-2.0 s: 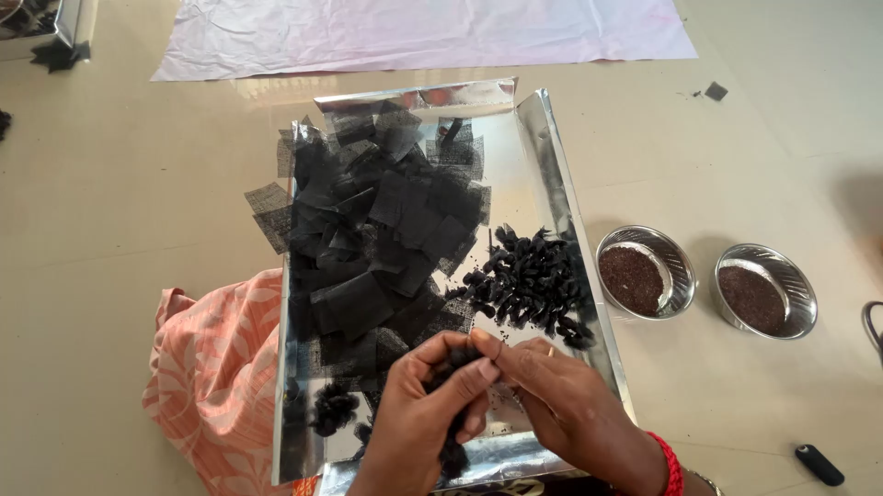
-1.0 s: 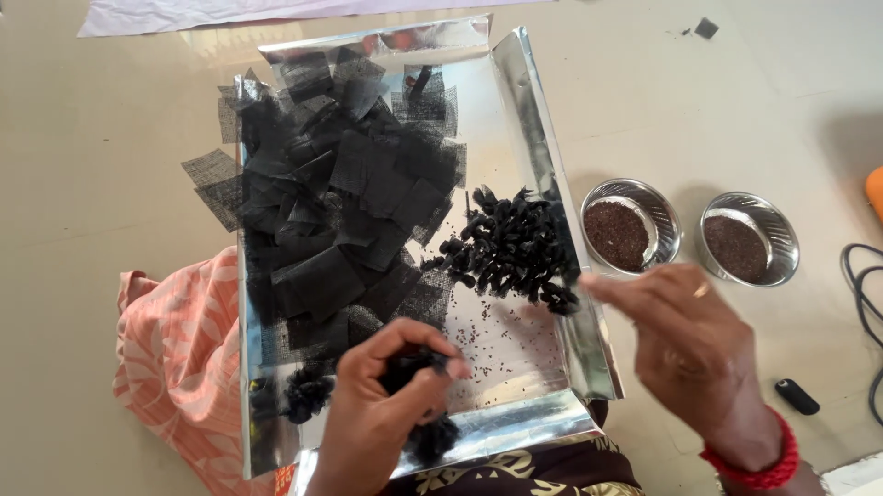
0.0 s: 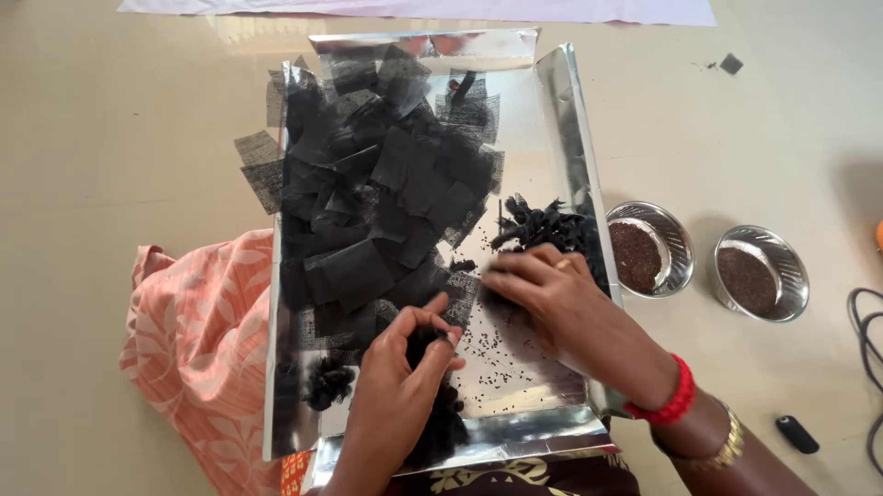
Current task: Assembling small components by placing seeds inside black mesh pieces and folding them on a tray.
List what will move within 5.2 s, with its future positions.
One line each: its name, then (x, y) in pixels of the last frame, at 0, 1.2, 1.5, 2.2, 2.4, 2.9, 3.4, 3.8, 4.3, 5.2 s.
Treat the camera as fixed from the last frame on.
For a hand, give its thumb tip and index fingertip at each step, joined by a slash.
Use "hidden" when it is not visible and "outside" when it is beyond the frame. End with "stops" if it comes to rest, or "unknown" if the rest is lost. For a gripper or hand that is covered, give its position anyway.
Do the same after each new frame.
garland of black mesh bundles: (433, 397) (443, 393) (447, 389) (449, 388) (453, 392) (452, 390) (461, 393) (465, 391) (466, 390) (475, 392)
small black mesh bundle: (464, 266) (491, 328) (477, 329) (495, 327) (490, 333) (474, 338) (488, 350) hidden hidden hidden
left hand: (448, 335)/(449, 337) (479, 343)/(490, 336) (478, 341)/(483, 326) (470, 335)/(480, 331) (486, 348)/(492, 339) (476, 346)/(480, 345) (489, 357)/(490, 359) (495, 353)/(503, 346) (497, 353)/(494, 364) (504, 357)/(503, 353)
right hand: (520, 313)/(478, 276) (509, 338)/(506, 329) (500, 349)/(494, 332) (518, 341)/(505, 331) (516, 344)/(505, 335) (505, 382)/(493, 340) (508, 370)/(494, 363) (514, 408)/(491, 400) (557, 328)/(539, 338) (576, 330)/(562, 298)

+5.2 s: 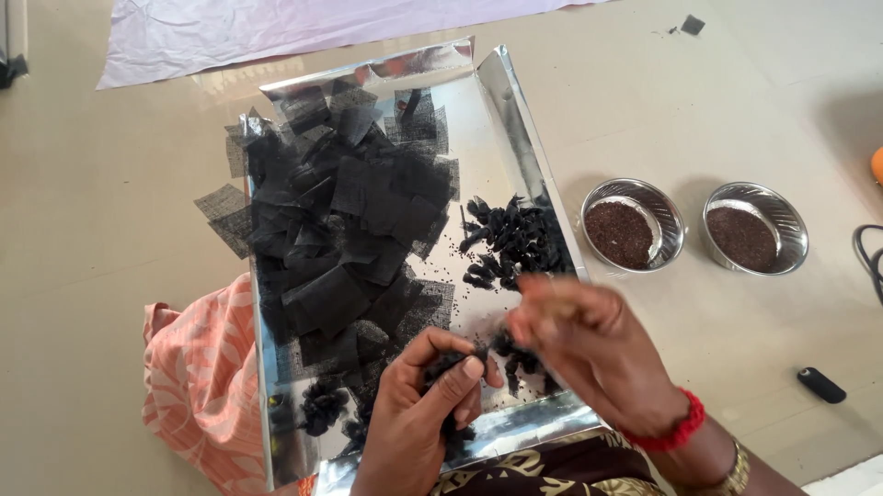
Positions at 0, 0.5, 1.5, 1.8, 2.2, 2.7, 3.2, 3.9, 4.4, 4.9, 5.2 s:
garland of black mesh bundles: (447, 400) (439, 398) (419, 408) (424, 412) (401, 414) (422, 408) (427, 411) (407, 417) (441, 418) (443, 412) (439, 409)
small black mesh bundle: hidden hidden hidden hidden hidden hidden hidden (460, 282) (460, 282) (458, 302) (448, 322)
left hand: (470, 361)/(471, 357) (449, 350)/(462, 346) (442, 365)/(444, 361) (459, 373)/(461, 374) (415, 361)/(420, 358) (442, 362)/(448, 360) (457, 369)/(462, 369) (419, 371)/(430, 364) (480, 426)/(475, 426) (477, 406)/(483, 403) (475, 395)/(482, 402)
right hand: (534, 324)/(513, 296) (501, 393)/(457, 383) (536, 376)/(518, 353) (485, 368)/(452, 308) (702, 258)/(673, 240) (481, 404)/(462, 396) (474, 375)/(440, 299) (618, 289)/(562, 290) (722, 294)/(678, 286) (485, 305)/(466, 276) (477, 259)/(453, 240)

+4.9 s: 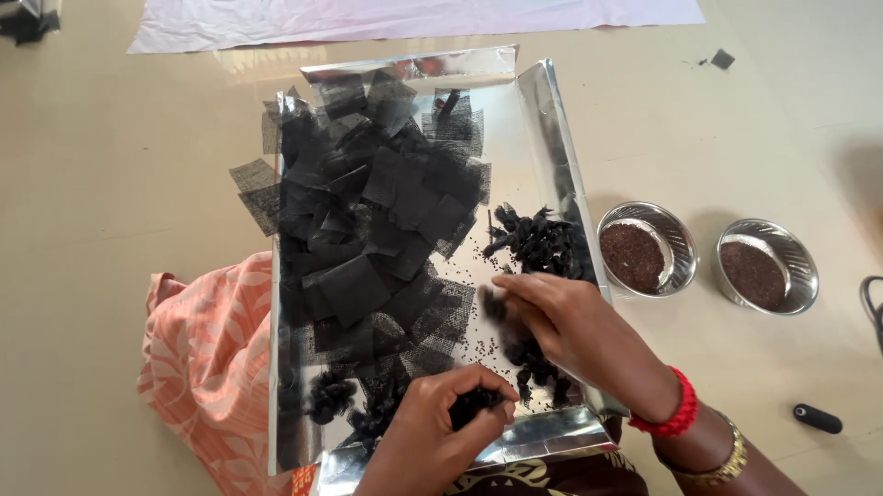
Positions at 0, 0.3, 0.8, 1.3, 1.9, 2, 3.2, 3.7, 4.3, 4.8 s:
garland of black mesh bundles: (466, 413) (463, 410) (431, 402) (438, 408) (436, 405) (432, 405) (443, 401) (449, 402) stops
small black mesh bundle: (491, 304) (477, 324) stops
small black mesh bundle: hidden (488, 249) (492, 340) (498, 365) (464, 348) (459, 349) hidden hidden hidden hidden
left hand: (503, 410)/(507, 408) (503, 399)/(506, 408) (458, 345)/(472, 350) (487, 374)/(493, 371) (465, 361)/(467, 361) (458, 362)/(458, 357) (473, 360)/(479, 344) (485, 374)/(484, 380) (485, 369)/(501, 363) (480, 357)/(488, 358)
right hand: (515, 310)/(498, 279) (513, 263)/(492, 242) (519, 360)/(488, 339) (506, 385)/(501, 360) (488, 381)/(481, 332) (493, 375)/(483, 323) (503, 432)/(496, 435) (536, 337)/(526, 351) (540, 340)/(513, 331) (502, 376)/(465, 321)

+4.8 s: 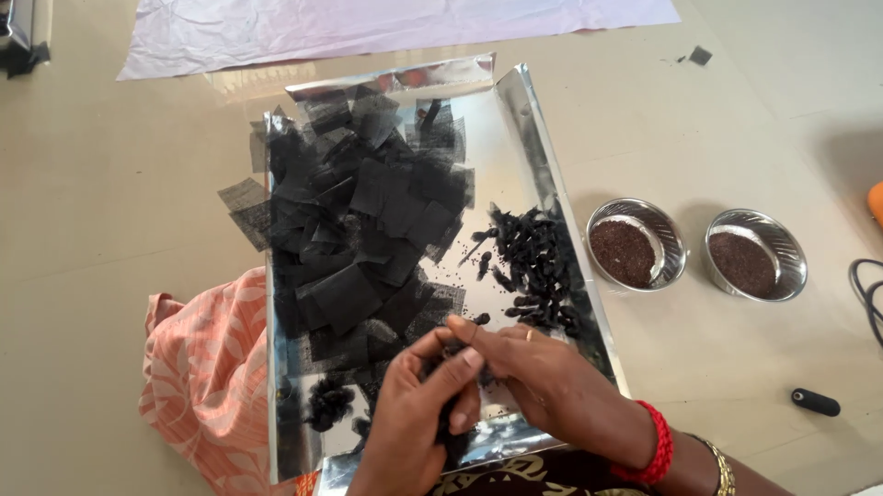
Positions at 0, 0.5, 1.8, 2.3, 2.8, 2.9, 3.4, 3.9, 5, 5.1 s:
garland of black mesh bundles: (448, 405) (432, 405) (433, 398) (420, 408) (462, 419) (463, 414) (427, 403) (429, 403) (439, 401) (431, 399)
small black mesh bundle: (484, 263) (484, 263) (484, 263) (484, 263) (484, 263) (480, 265) (460, 344) (446, 354) hidden hidden
left hand: (473, 354)/(480, 355) (436, 350)/(447, 354) (448, 353)/(458, 351) (453, 378)/(445, 378) (501, 415)/(499, 420) (497, 406)/(500, 413) (449, 357)/(463, 351) (452, 363)/(445, 372) (468, 376)/(476, 373) (458, 372)/(465, 373)
right hand: (495, 372)/(456, 320) (670, 299)/(640, 300) (495, 388)/(452, 364) (727, 360)/(691, 353) (533, 281)/(486, 263) (510, 273)/(471, 265) (480, 355)/(475, 347) (487, 359)/(468, 332) (523, 327)/(515, 353) (529, 336)/(520, 361)

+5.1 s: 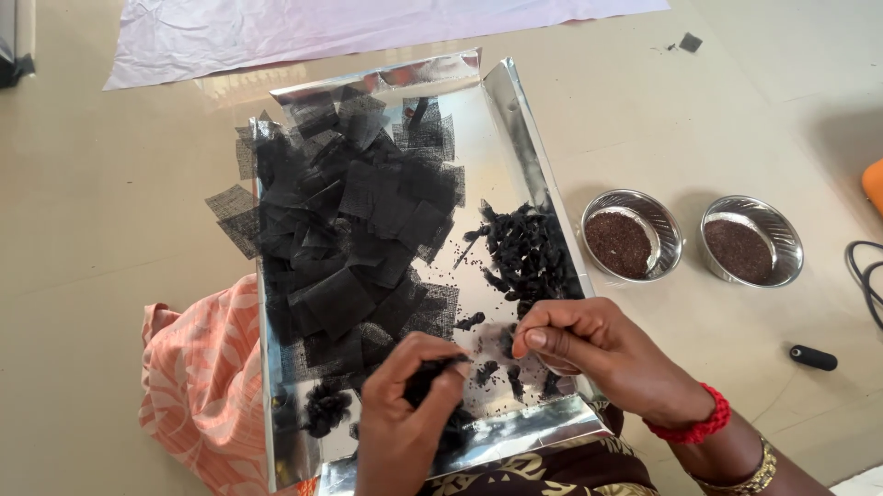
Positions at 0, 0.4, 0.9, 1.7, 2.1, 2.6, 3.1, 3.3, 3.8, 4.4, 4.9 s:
garland of black mesh bundles: (433, 402) (452, 400) (447, 402) (430, 401) (449, 397) (441, 404) (432, 410) (414, 412) (458, 411) (441, 404) (416, 389)
small black mesh bundle: (470, 321) (470, 321) (470, 321) (470, 321) (470, 321) (470, 321) (470, 321) (470, 321) (467, 325) (470, 344) (420, 364)
left hand: (460, 374)/(467, 375) (466, 370)/(478, 368) (464, 360)/(467, 357) (431, 355)/(444, 348) (468, 355)/(485, 357) (471, 373)/(478, 370) (452, 373)/(460, 369) (442, 393)/(430, 385) (491, 403)/(488, 402) (458, 357)/(469, 352) (432, 364)/(432, 365)
right hand: (531, 334)/(523, 360) (497, 427)/(490, 430) (546, 382)/(530, 402) (619, 291)/(594, 297) (575, 335)/(537, 297) (512, 325)/(498, 264) (542, 345)/(521, 338) (673, 321)/(651, 337) (510, 360)/(466, 317) (478, 354)/(475, 348) (503, 353)/(484, 315)

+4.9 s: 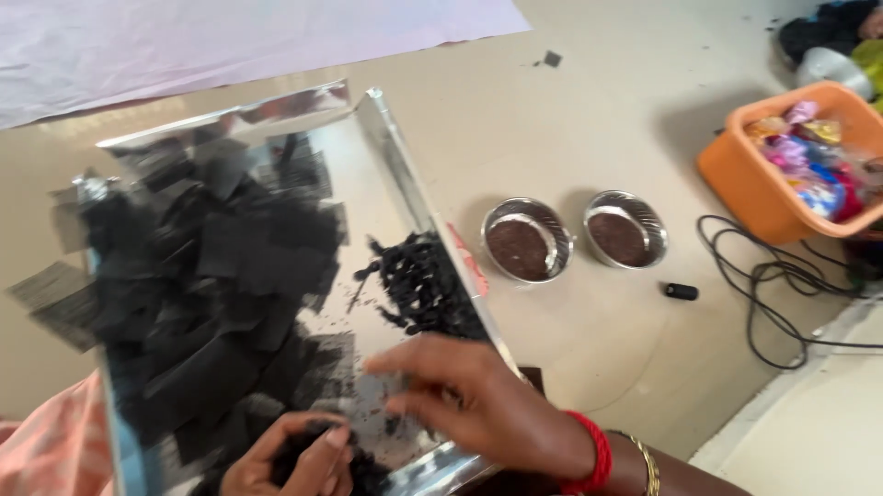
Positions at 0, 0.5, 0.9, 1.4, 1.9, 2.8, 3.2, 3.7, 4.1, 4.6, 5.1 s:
garland of black mesh bundles: (320, 457) (328, 450) (334, 447) (329, 470) (359, 472) (353, 465) (353, 464) (349, 463) (335, 468) (343, 458) (341, 464)
small black mesh bundle: (326, 426) (328, 416) (345, 414) (335, 421) hidden hidden hidden hidden hidden hidden hidden
left hand: (335, 425)/(337, 425) (334, 418)/(337, 412) (353, 416)/(356, 416) (349, 428)/(356, 423) (381, 437)/(394, 431) (362, 417)/(378, 422) (370, 418)/(376, 414) (358, 409)/(373, 389) (346, 420)/(359, 411) (359, 415)/(373, 410) (354, 414)/(364, 408)
right hand: (395, 409)/(370, 371) (634, 272)/(632, 267) (550, 241)/(543, 232) (381, 423)/(365, 430) (409, 402)/(377, 393) (426, 385)/(384, 374) (405, 390)/(388, 377) (399, 441)/(363, 426) (459, 341)/(448, 345) (412, 454)/(357, 392) (427, 352)/(403, 325)

